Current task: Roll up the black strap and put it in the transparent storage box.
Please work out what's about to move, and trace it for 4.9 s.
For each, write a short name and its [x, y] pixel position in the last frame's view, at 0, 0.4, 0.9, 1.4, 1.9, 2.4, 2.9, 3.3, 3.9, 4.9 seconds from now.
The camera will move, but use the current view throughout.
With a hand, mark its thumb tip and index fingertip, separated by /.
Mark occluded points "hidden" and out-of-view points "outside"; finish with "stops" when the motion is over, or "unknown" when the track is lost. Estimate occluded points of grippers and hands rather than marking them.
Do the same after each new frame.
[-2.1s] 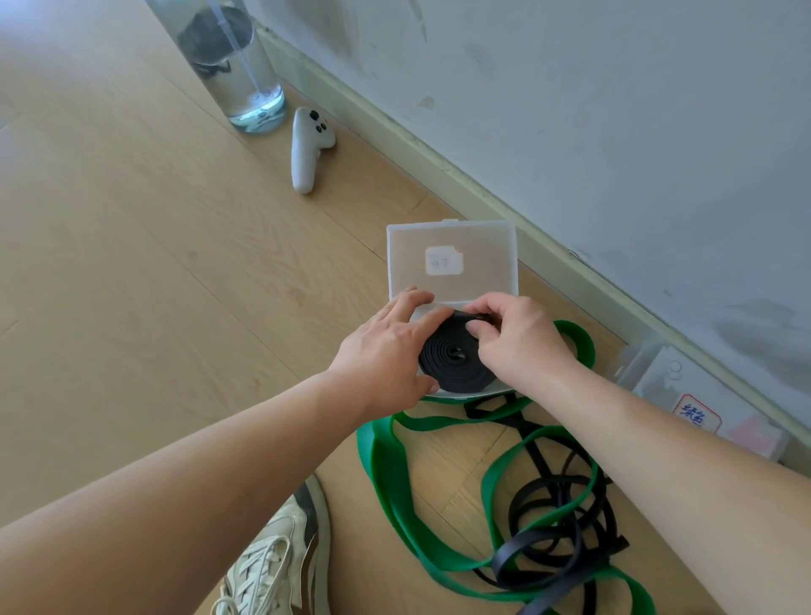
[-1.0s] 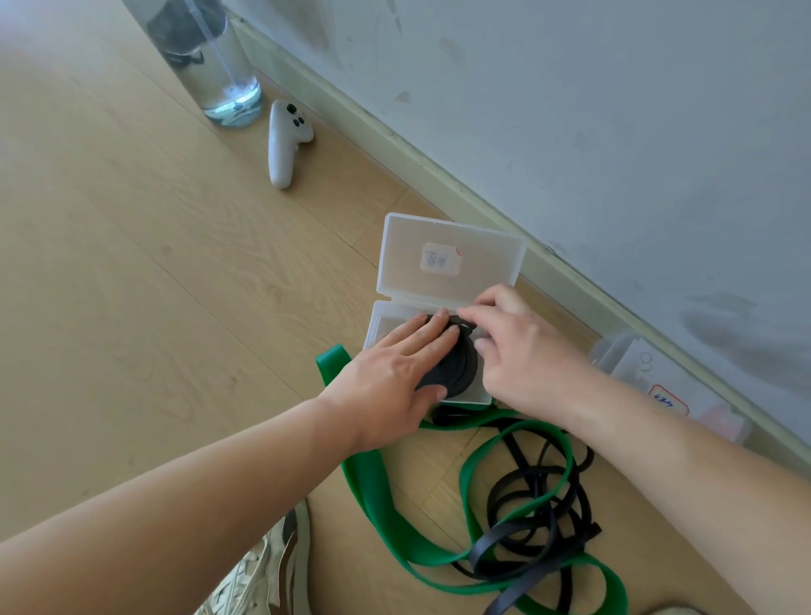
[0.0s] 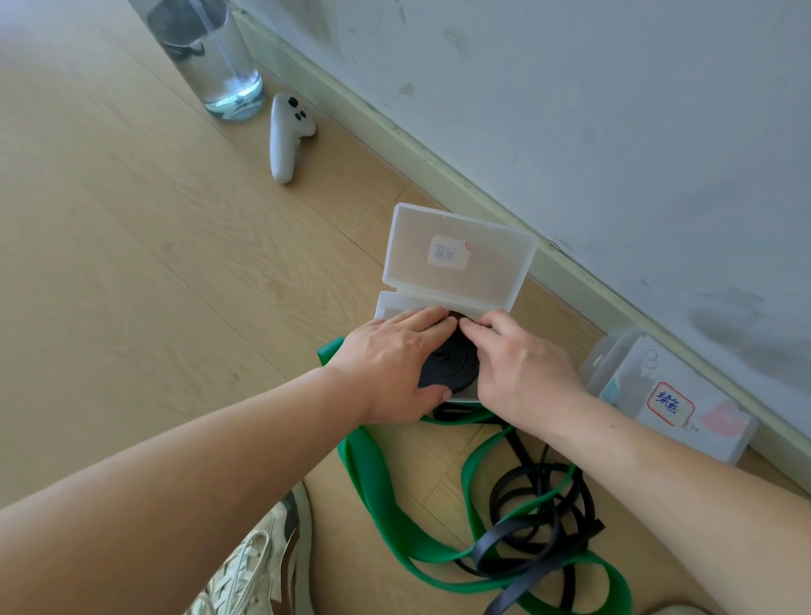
rolled black strap: [449, 355] [449, 356] [440, 349] [444, 351] [442, 347] [441, 348] [443, 345] [442, 343] [445, 340] [439, 333]
transparent hinged storage box with pale label: [446, 302] [446, 303] [444, 300] [444, 300] [444, 300] [444, 298] [443, 296] [439, 292] [440, 288] [440, 282]
left hand: [453, 384]/[462, 305] [450, 386]/[462, 323] [437, 374]/[427, 321] [439, 378]/[444, 316] [430, 377]/[433, 343] [435, 369]/[445, 320] [435, 367]/[445, 322] [440, 365]/[445, 301] [437, 368]/[440, 305] [420, 341]/[406, 323]
right hand: [481, 351]/[460, 313] [476, 356]/[460, 327] [482, 352]/[485, 328] [469, 315]/[472, 303] [476, 346]/[465, 319] [469, 356]/[469, 317] [460, 346]/[462, 305] [448, 337]/[457, 297] [447, 368]/[459, 298] [447, 356]/[463, 308]

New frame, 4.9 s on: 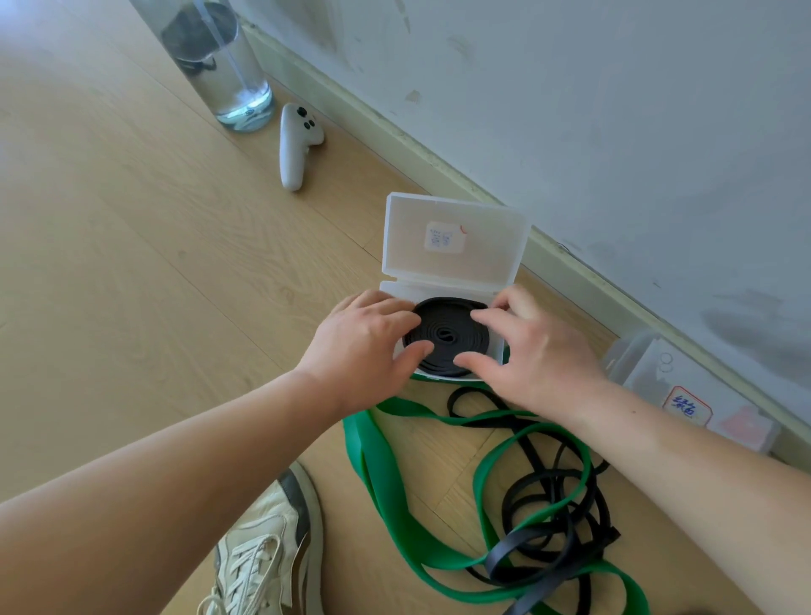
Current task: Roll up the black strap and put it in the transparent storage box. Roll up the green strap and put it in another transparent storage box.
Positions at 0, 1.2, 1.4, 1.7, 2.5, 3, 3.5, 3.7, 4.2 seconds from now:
rolled black strap: [447, 337] [454, 280] stops
transparent hinged storage box with pale label: [447, 287] [467, 232] stops
green strap: [402, 524] [398, 487] [402, 505] [402, 505] [427, 462] hidden hidden hidden hidden
left hand: [428, 345]/[415, 327] [400, 338]/[386, 311] [366, 358]/[386, 344] [437, 403]/[437, 380] [430, 393]/[447, 387] outside unknown
right hand: [455, 361]/[472, 312] [480, 325]/[491, 312] [483, 352]/[500, 342] [474, 400]/[490, 399] [488, 332]/[484, 389] unknown

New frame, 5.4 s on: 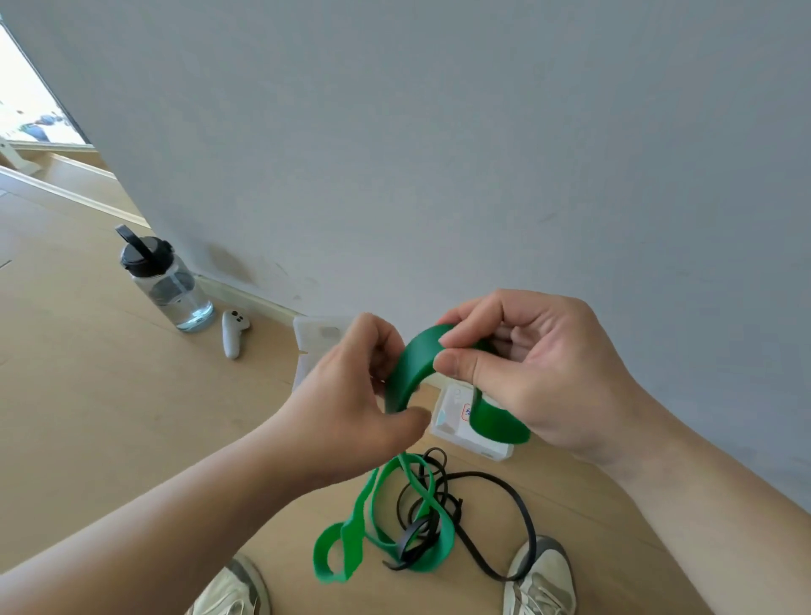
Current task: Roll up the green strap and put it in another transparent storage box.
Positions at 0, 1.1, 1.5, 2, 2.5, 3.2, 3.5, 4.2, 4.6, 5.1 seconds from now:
green strap: [412, 369] [424, 347] [436, 314] [431, 387] [434, 329] [450, 363] [477, 359] [449, 330] [452, 342] [445, 316]
left hand: [422, 415]/[402, 367] [407, 403]/[420, 364] [430, 351]/[413, 304] [458, 367]/[417, 316] [420, 355]/[409, 309] [415, 394]/[418, 330] [474, 391]/[457, 323] [441, 353]/[421, 317] [446, 416]/[449, 343] [442, 348]/[406, 302]
right hand: [439, 363]/[451, 350] [497, 308]/[515, 284] [497, 366]/[487, 308] [455, 362]/[467, 344] [501, 378]/[490, 351] [501, 332]/[480, 308] [497, 323]/[480, 304] [475, 388]/[465, 303] [463, 354]/[455, 322] [476, 375]/[480, 317]

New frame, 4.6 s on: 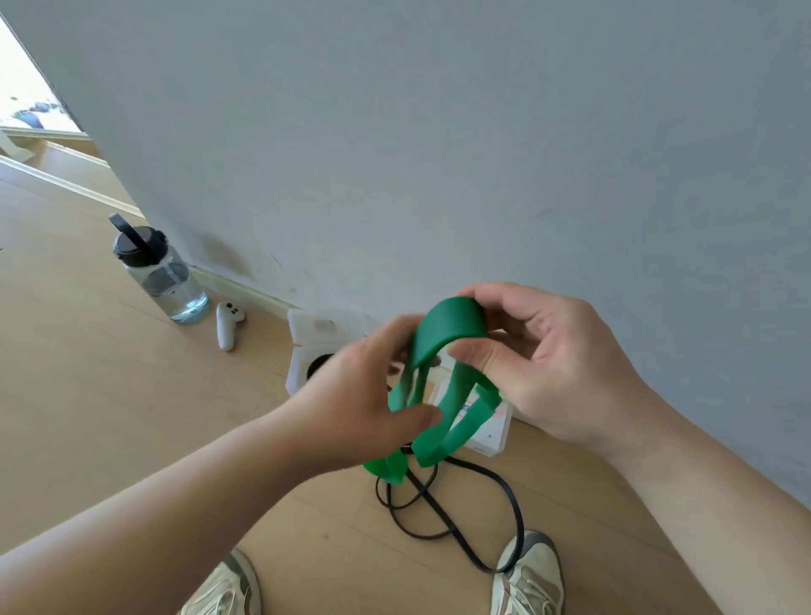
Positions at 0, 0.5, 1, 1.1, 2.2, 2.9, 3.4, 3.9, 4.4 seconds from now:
green strap: [444, 336] [437, 309] [434, 320] [431, 319] [452, 327] [434, 348] [493, 398] [477, 416] [494, 436]
left hand: [437, 410]/[442, 336] [433, 341]/[397, 294] [391, 397]/[426, 347] [382, 376]/[404, 338] [397, 376]/[402, 341] [448, 393]/[412, 348] [416, 349]/[433, 324] [460, 364]/[446, 333] [442, 346]/[434, 316]
right hand: [454, 348]/[447, 316] [467, 369]/[472, 311] [477, 316]/[468, 283] [503, 309]/[485, 291] [514, 327]/[512, 323] [452, 351]/[456, 346] [500, 351]/[506, 333] [473, 344]/[472, 333] [480, 358]/[456, 340]

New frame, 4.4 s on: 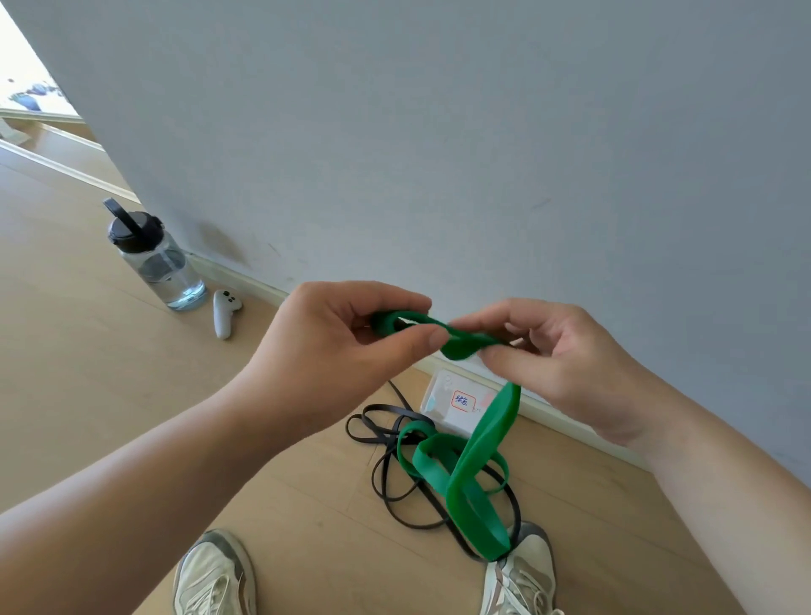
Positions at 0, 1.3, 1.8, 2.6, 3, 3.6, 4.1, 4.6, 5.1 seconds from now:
green strap: [488, 429] [446, 422] [445, 417] [448, 422] [444, 430] [449, 426] [451, 427] [442, 420] [442, 409]
left hand: [437, 337]/[430, 306] [431, 331]/[422, 322] [413, 314]/[406, 310] [423, 331]/[439, 312] [419, 325]/[430, 289] [431, 331]/[409, 333] [439, 339]/[433, 332] [427, 327]/[407, 326] [433, 331]/[404, 336]
right hand: [476, 350]/[452, 331] [456, 336]/[457, 334] [455, 332]/[462, 314] [455, 312]/[459, 330] [446, 327]/[445, 336] [446, 333]/[436, 332] [465, 329]/[457, 323] [448, 321]/[453, 319] [450, 317]/[445, 305]

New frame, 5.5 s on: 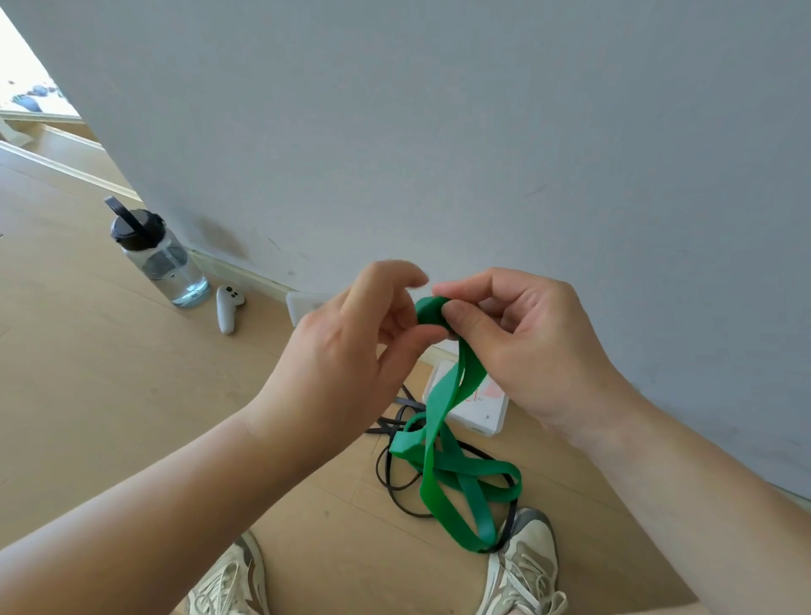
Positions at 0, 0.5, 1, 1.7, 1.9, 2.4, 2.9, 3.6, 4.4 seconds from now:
green strap: [444, 398] [438, 380] [430, 371] [441, 411] [441, 389] [407, 341] [426, 388] [425, 375] [407, 315]
left hand: [440, 326]/[417, 287] [422, 322]/[430, 284] [441, 313]/[417, 279] [425, 339]/[440, 296] [419, 335]/[430, 291] [393, 317]/[377, 269] [403, 345]/[415, 285] [404, 351]/[398, 304] [403, 334]/[401, 267]
right hand: [449, 309]/[434, 297] [444, 300]/[440, 295] [453, 297]/[445, 276] [451, 324]/[425, 319] [432, 323]/[446, 299] [429, 313]/[430, 285] [423, 337]/[416, 330] [424, 326]/[405, 315] [428, 318]/[408, 298]

